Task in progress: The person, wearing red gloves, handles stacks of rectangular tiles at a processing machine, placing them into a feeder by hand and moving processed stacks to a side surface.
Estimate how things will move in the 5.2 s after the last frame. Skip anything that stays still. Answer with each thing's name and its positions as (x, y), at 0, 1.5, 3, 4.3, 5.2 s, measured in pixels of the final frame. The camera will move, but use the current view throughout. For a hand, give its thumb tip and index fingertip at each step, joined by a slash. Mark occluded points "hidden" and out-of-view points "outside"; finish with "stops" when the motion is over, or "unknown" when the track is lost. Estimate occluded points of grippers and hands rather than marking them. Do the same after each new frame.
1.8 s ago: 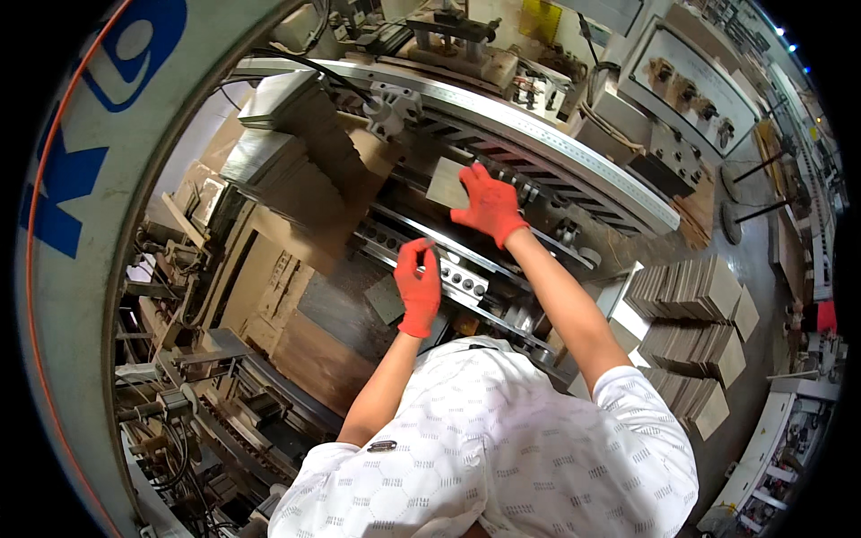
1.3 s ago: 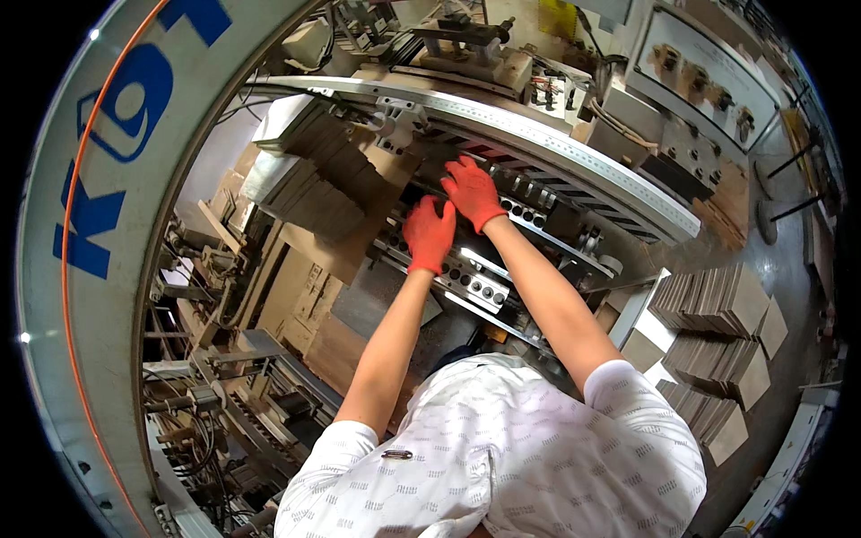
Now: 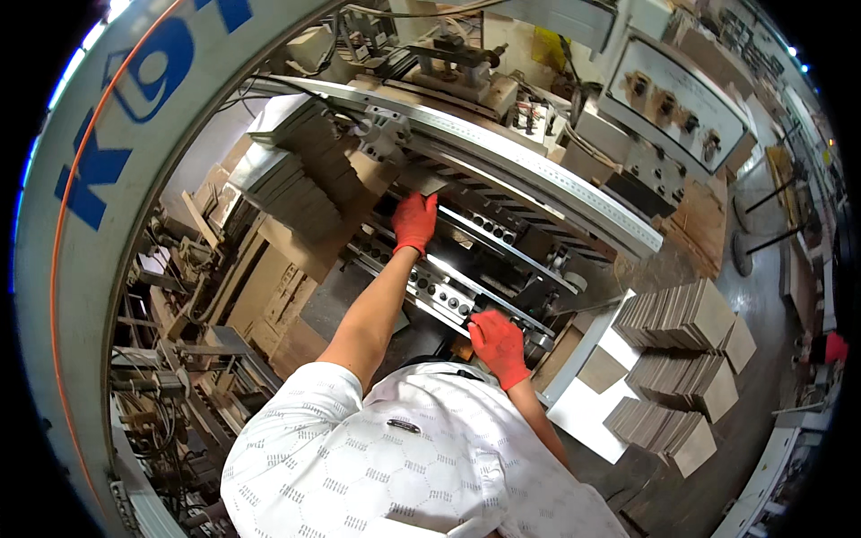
gray wood-grain tile: (422, 182) (432, 179) (438, 179) (410, 205) (203, 213)
left hand: (435, 196)/(422, 204) (440, 195)/(437, 202) (400, 179)/(397, 175) (382, 205)/(376, 200) (219, 175)/(229, 177)
right hand: (472, 328)/(475, 321) (490, 320)/(496, 317) (453, 277)/(456, 267) (425, 186)/(432, 180) (581, 349)/(586, 344)

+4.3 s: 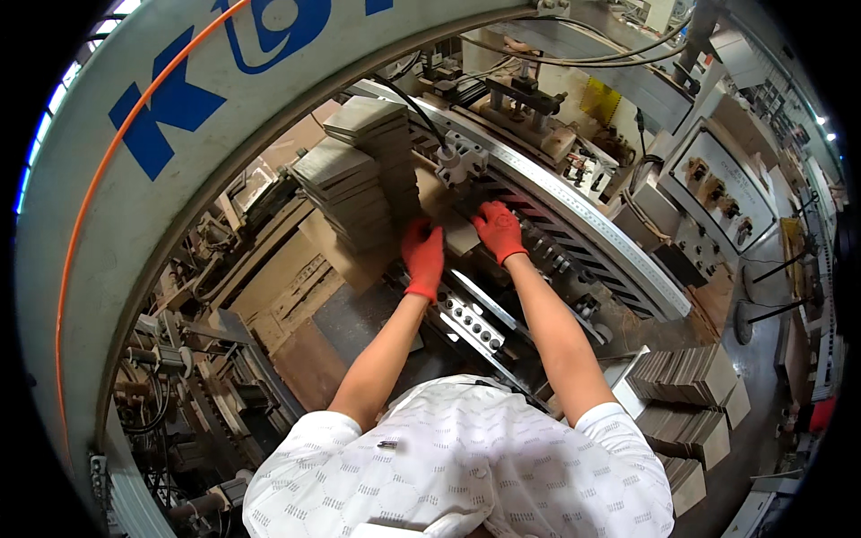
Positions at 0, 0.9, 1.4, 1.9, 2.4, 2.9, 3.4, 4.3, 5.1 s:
gray wood-grain tile: (460, 234) (247, 193) (329, 152) stops
gray wood-grain tile: hidden hidden (607, 413) (500, 257) (482, 205) (477, 214) (476, 209) (477, 212) (485, 215)
left hand: (438, 229)/(432, 223) (272, 158)/(281, 163) (383, 225)/(389, 206) (457, 298)/(462, 287) (459, 293)/(455, 290) (486, 231)/(471, 235) (484, 229)/(468, 233) (486, 232)/(477, 237) (490, 234)/(481, 234)
right hand: (478, 219)/(485, 214) (603, 395)/(608, 391) (598, 435)/(617, 409) (498, 286)/(516, 255) (482, 226)/(491, 216) (535, 350)/(541, 347) (517, 373)/(522, 374) (525, 374)/(527, 373) (534, 374)/(538, 373)

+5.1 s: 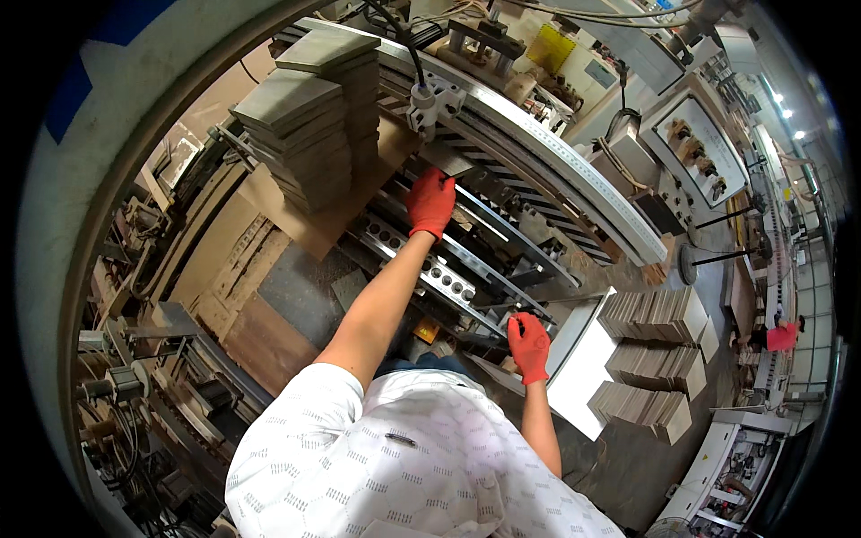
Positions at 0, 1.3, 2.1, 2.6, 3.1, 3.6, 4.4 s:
gray wood-grain tile: (445, 160) (447, 157) (449, 161) (409, 154) (434, 194) (254, 100) (312, 90)
stack of gray wood-grain tiles: (301, 139) (301, 139) (301, 139) (301, 139) (301, 139) (301, 139) (322, 113)
left hand: (452, 180)/(442, 180) (455, 176)/(420, 148) (421, 160)/(418, 153) (377, 159)/(387, 159) (417, 199)/(410, 190) (214, 124)/(222, 112) (270, 107)/(268, 109)
right hand: (512, 321)/(515, 320) (514, 318)/(517, 317) (500, 294)/(504, 285) (419, 181)/(422, 169) (446, 177)/(451, 171) (398, 159)/(403, 149) (347, 80)/(347, 78)

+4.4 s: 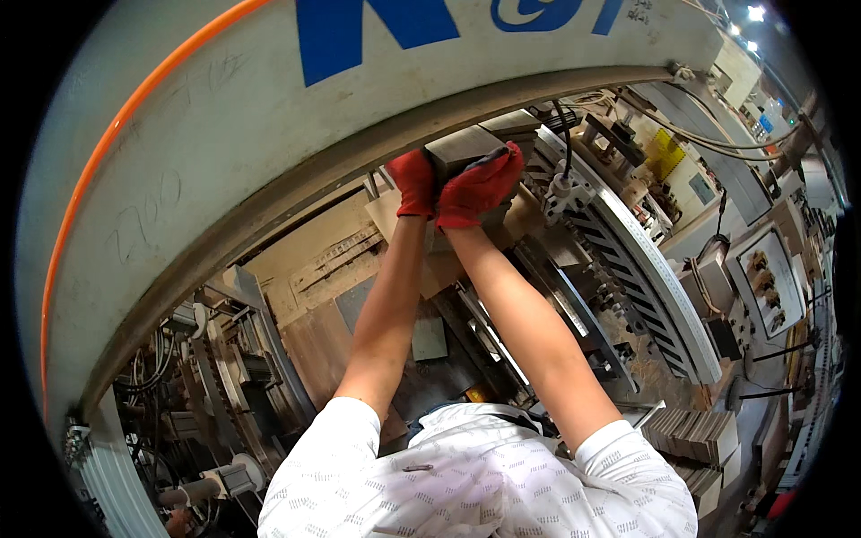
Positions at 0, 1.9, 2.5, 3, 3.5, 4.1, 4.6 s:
gray wood-grain tile: (464, 145) (463, 150) (455, 157) (437, 163) (417, 176) (434, 179) (486, 267)
stack of gray wood-grain tiles: (465, 168) (455, 193) (448, 202) (432, 207) (416, 221) (427, 216) (492, 290)
left hand: (419, 145)/(415, 145) (410, 205)/(416, 188) (412, 209)/(427, 211) (391, 216)/(415, 216) (375, 226)/(410, 221) (379, 227)/(410, 223) (446, 345)/(457, 324)
right hand: (506, 152)/(502, 148) (492, 218)/(473, 213) (492, 211)/(473, 206) (478, 207)/(457, 201) (460, 215)/(434, 208) (473, 220)/(449, 206) (554, 312)/(528, 289)

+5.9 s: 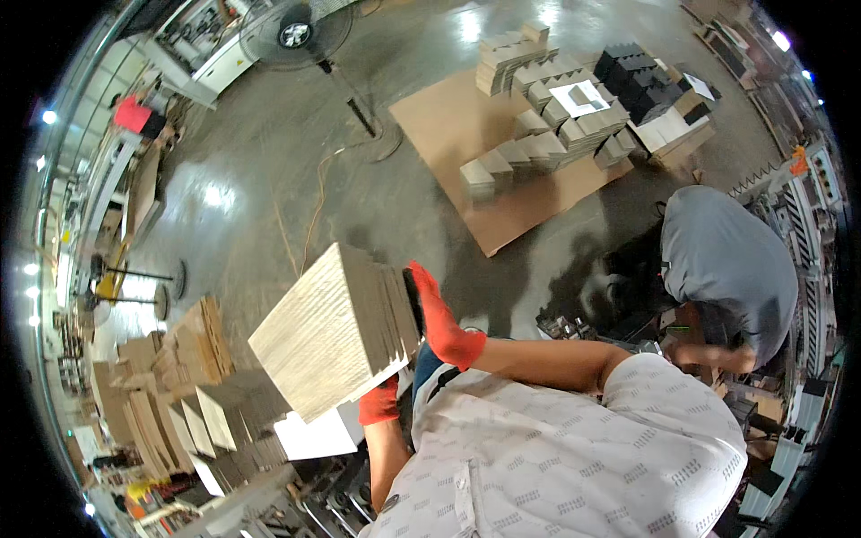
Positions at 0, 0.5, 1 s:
gray wood-grain tile: (312, 336) (368, 211) (363, 151)
stack of gray wood-grain tiles: (338, 330) (370, 214) (365, 153)
left hand: (396, 356)/(377, 338) (365, 258)/(365, 244) (355, 190)/(357, 178)
right hand: (413, 286)/(412, 267) (417, 189)/(411, 178) (403, 130)/(414, 120)

